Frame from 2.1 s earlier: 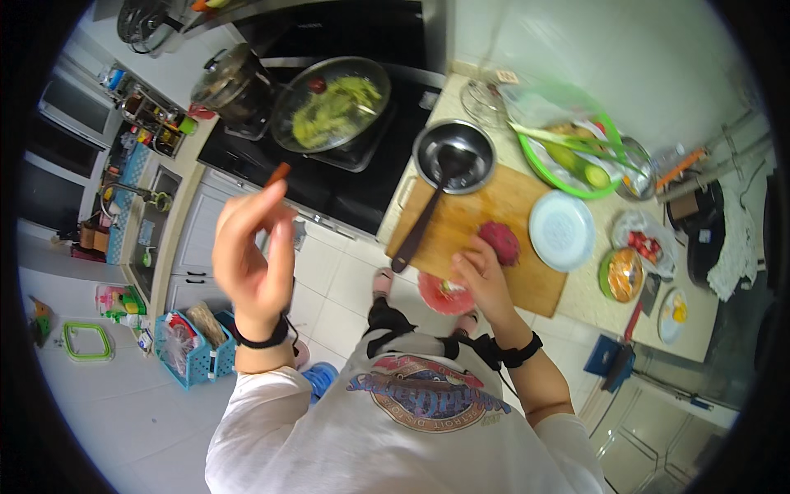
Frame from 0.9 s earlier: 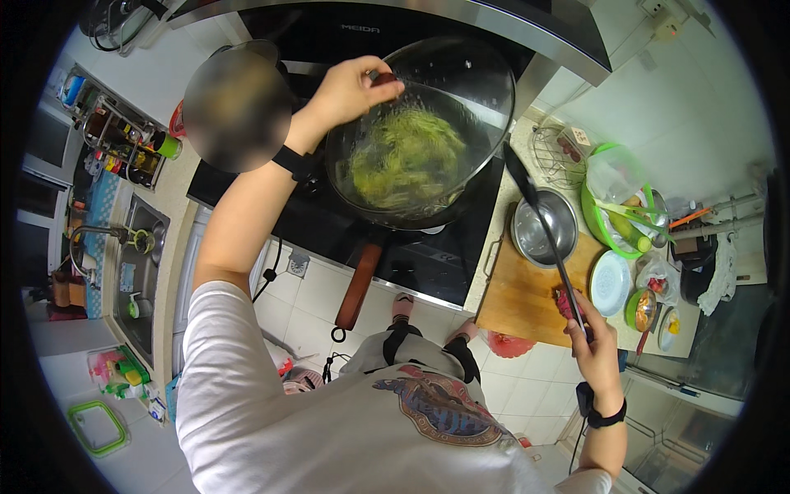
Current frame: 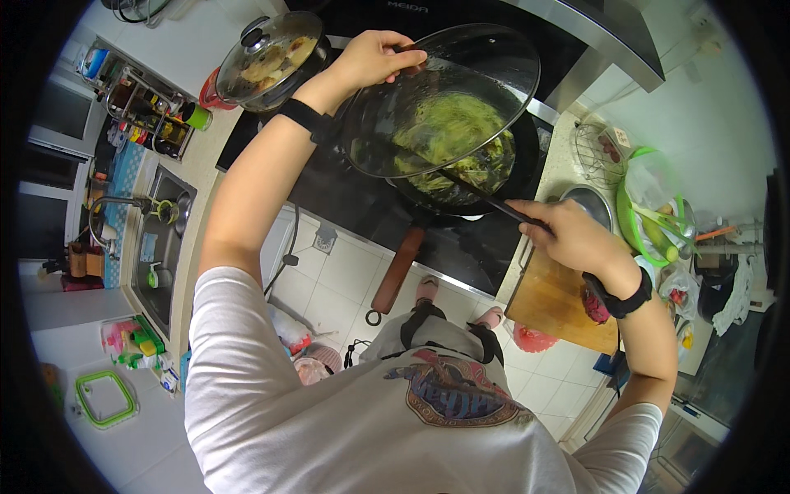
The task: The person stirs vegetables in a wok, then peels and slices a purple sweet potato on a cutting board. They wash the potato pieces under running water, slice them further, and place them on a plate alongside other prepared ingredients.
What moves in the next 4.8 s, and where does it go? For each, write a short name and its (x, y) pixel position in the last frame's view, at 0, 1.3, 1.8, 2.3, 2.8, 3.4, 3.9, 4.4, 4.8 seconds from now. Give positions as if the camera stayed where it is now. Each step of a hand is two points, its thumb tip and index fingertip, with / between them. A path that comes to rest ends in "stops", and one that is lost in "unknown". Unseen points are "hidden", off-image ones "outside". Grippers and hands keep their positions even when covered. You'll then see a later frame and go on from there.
glass wok lid with red knob: (441, 101) (452, 96) (449, 102) (451, 100) (452, 101) (452, 103) (459, 100) (457, 104) (451, 102)
black spatula: (475, 191) (487, 176) (496, 212) (499, 218) (500, 223) (501, 229) (505, 226) (545, 203) (564, 214)
left hand: (425, 56)/(421, 54) (437, 52)/(431, 47) (435, 59)/(428, 53) (440, 58)/(432, 51) (443, 59)/(433, 52) (443, 58)/(434, 55) (450, 56)/(440, 51) (449, 59)/(442, 56) (444, 61)/(437, 61)
right hand: (528, 227)/(511, 202) (551, 228)/(533, 210) (556, 254)/(539, 238) (549, 260)/(535, 244) (548, 266)/(533, 246) (542, 271)/(528, 259) (547, 270)/(532, 252) (578, 276)/(577, 245) (587, 296)/(591, 264)

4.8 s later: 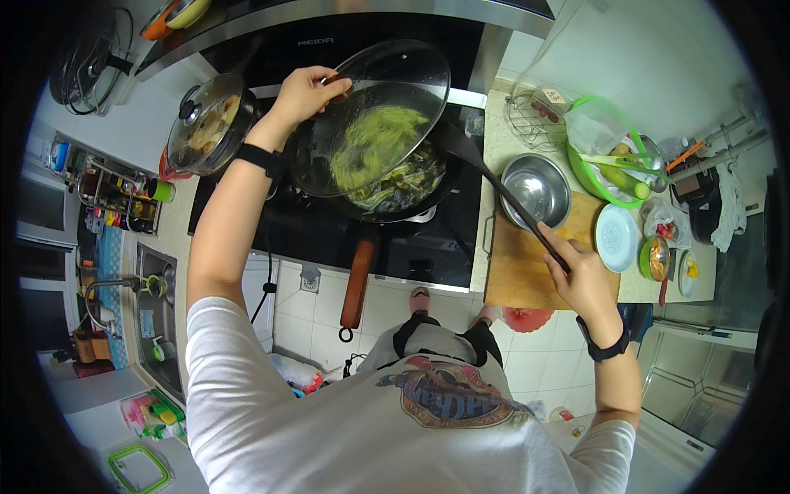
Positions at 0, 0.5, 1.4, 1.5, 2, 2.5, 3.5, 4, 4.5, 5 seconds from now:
glass wok lid with red knob: (368, 119) (380, 152) (382, 149) (379, 152) (406, 155) stops
black spatula: (500, 188) (561, 236) (546, 231) (547, 237) (549, 249) (549, 249) (549, 249) (549, 249) (549, 249) (515, 233)
cleaver with red handle: (667, 277) (667, 277) (667, 277) (667, 277) (667, 277) (667, 277) (662, 264) (668, 269) (687, 286) (682, 268)
magenta dragon fruit piece: (577, 265) (577, 265) (577, 265) (577, 265) (577, 265) (577, 265) (561, 259) stops
left hand: (349, 83)/(345, 85) (382, 132)/(371, 116) (377, 130)/(368, 118) (378, 132)/(368, 114) (546, 250)/(553, 224) (591, 307)/(589, 279) (561, 272)/(537, 252) (554, 275)/(541, 252) (533, 247)/(512, 239) (496, 211)/(501, 215)
right hand: (553, 260)/(546, 227) (574, 301)/(581, 281) (542, 288)/(558, 268) (543, 287)/(558, 268) (590, 301)/(592, 288) (620, 293)/(613, 290) (648, 285)/(655, 283) (661, 295)/(662, 293) (671, 310)/(666, 315) (668, 308)/(664, 313)

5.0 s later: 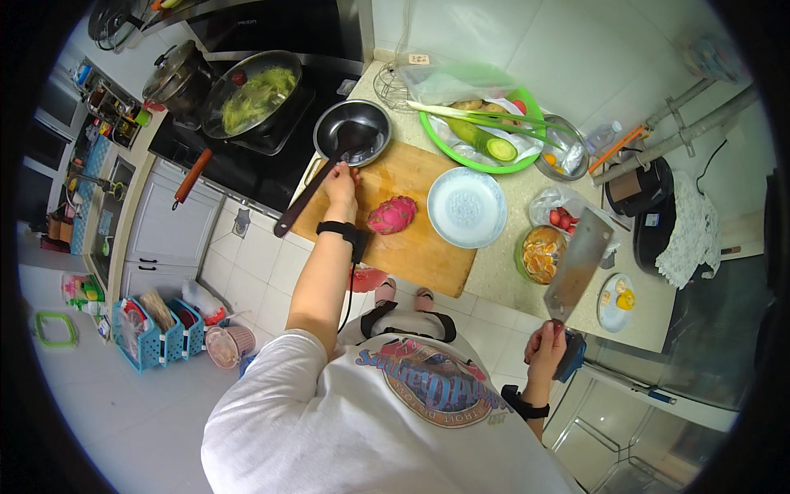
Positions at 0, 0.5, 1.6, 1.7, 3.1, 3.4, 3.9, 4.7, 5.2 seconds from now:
black spatula: (328, 169) (311, 166) stops
cleaver with red handle: (576, 269) (426, 220) (402, 222) (400, 220) (487, 255) (496, 291) (500, 285) (506, 272) (495, 278)
magenta dragon fruit piece: (391, 215) (391, 215) (400, 219) (399, 218) (381, 225) (379, 223) (364, 215) (377, 236) (390, 240)
left hand: (343, 161)/(348, 165) (370, 206)/(365, 197) (396, 233)/(387, 218) (396, 234)/(388, 219) (386, 239)/(375, 207) (384, 239)/(372, 205) (378, 232)/(356, 203) (386, 259)/(368, 220) (387, 264)/(375, 222)
right hand: (549, 322)/(542, 329) (458, 273)/(454, 290) (425, 264)/(427, 276) (423, 263)/(427, 274) (500, 305)/(500, 316) (497, 335)/(509, 338) (501, 324)/(516, 324) (512, 296)/(525, 288) (394, 263)/(395, 220)

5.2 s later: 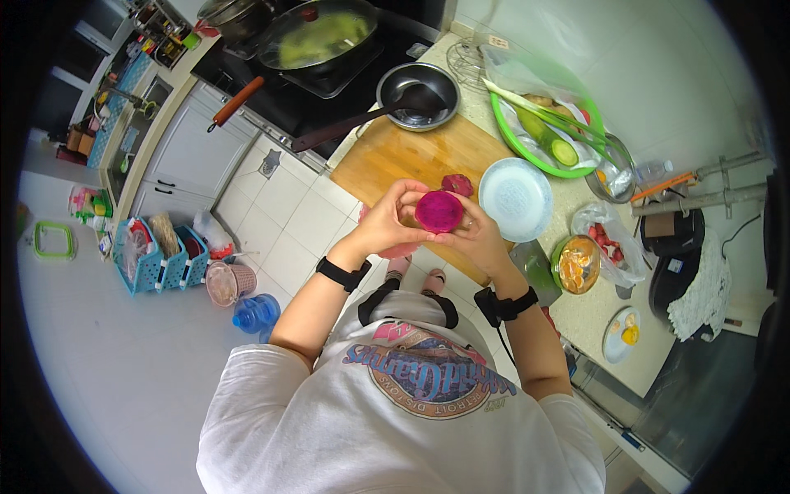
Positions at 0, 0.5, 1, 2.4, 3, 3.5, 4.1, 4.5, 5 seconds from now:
magenta dragon fruit piece: (438, 211) (439, 196) (441, 196) (441, 194) (444, 197) (443, 195) (444, 189) (449, 188) (452, 192)
left hand: (430, 236)/(428, 189) (417, 206)/(415, 194) (422, 199)/(421, 190) (416, 193)/(417, 189) (422, 190)/(422, 187) (421, 187)/(419, 185) (417, 185)/(418, 183) (423, 184)/(429, 182) (433, 177)/(439, 181)
right hand: (438, 236)/(448, 192) (426, 214)/(448, 183) (425, 209)/(450, 186) (426, 210)/(453, 185) (426, 214)/(454, 190) (427, 213)/(454, 188) (439, 205)/(456, 179) (461, 200)/(460, 176) (449, 214)/(460, 172)

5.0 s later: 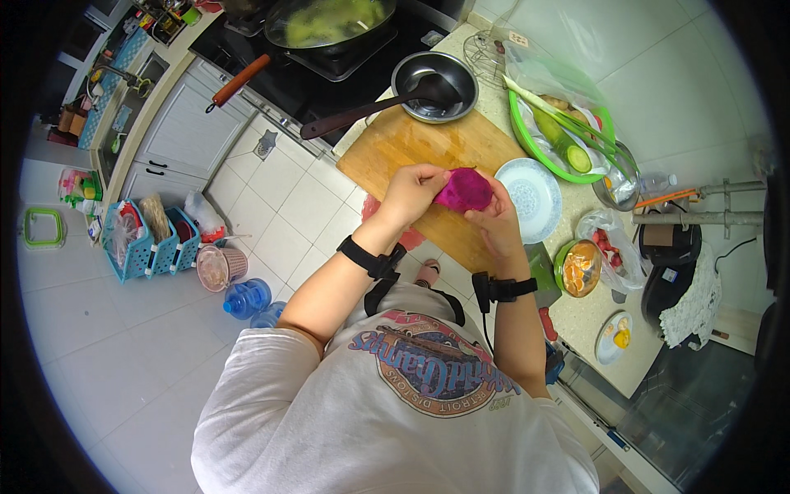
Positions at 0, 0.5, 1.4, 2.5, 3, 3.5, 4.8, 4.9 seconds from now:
magenta dragon fruit piece: (467, 190) (468, 193) (457, 187) (455, 184) (456, 187) (459, 190) (431, 194) (435, 201)
left hand: (449, 173)/(453, 178) (447, 177)/(452, 184) (437, 178)/(432, 176) (421, 169)/(425, 173) (426, 175)/(429, 180) (409, 165)/(427, 162) (372, 217)/(371, 211) (374, 210)/(371, 201)
right hand: (464, 214)/(475, 171) (474, 209)/(474, 171) (444, 192)/(460, 171) (463, 189)/(475, 161) (453, 198)/(465, 175) (469, 198)/(463, 176) (435, 193)/(437, 187) (442, 201)/(443, 193)

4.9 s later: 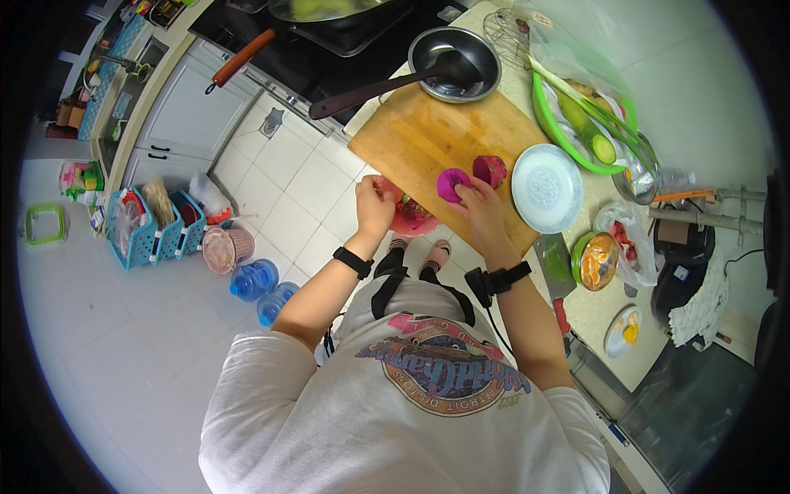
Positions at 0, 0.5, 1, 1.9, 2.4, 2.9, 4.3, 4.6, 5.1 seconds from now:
magenta dragon fruit piece: (453, 185) (504, 235) (499, 233) stops
magenta dragon fruit piece: (489, 170) (489, 170) (491, 174) (510, 191) (507, 208) (501, 205) (500, 207) (492, 198) (502, 188)
left hand: (387, 192)/(384, 183) (446, 188)/(445, 170) (486, 199)/(487, 145) (502, 169)/(502, 180) (505, 193)/(505, 171) (490, 181)/(492, 177) (480, 193)/(481, 187) (475, 172)/(478, 171) (489, 158)/(492, 154)
right hand: (460, 186)/(461, 176) (509, 237)/(511, 225) (503, 236)/(505, 226) (502, 229)/(530, 199) (498, 215)/(509, 185) (494, 211)/(499, 182) (477, 213)/(490, 188) (478, 209)/(493, 180) (491, 203)/(505, 169)

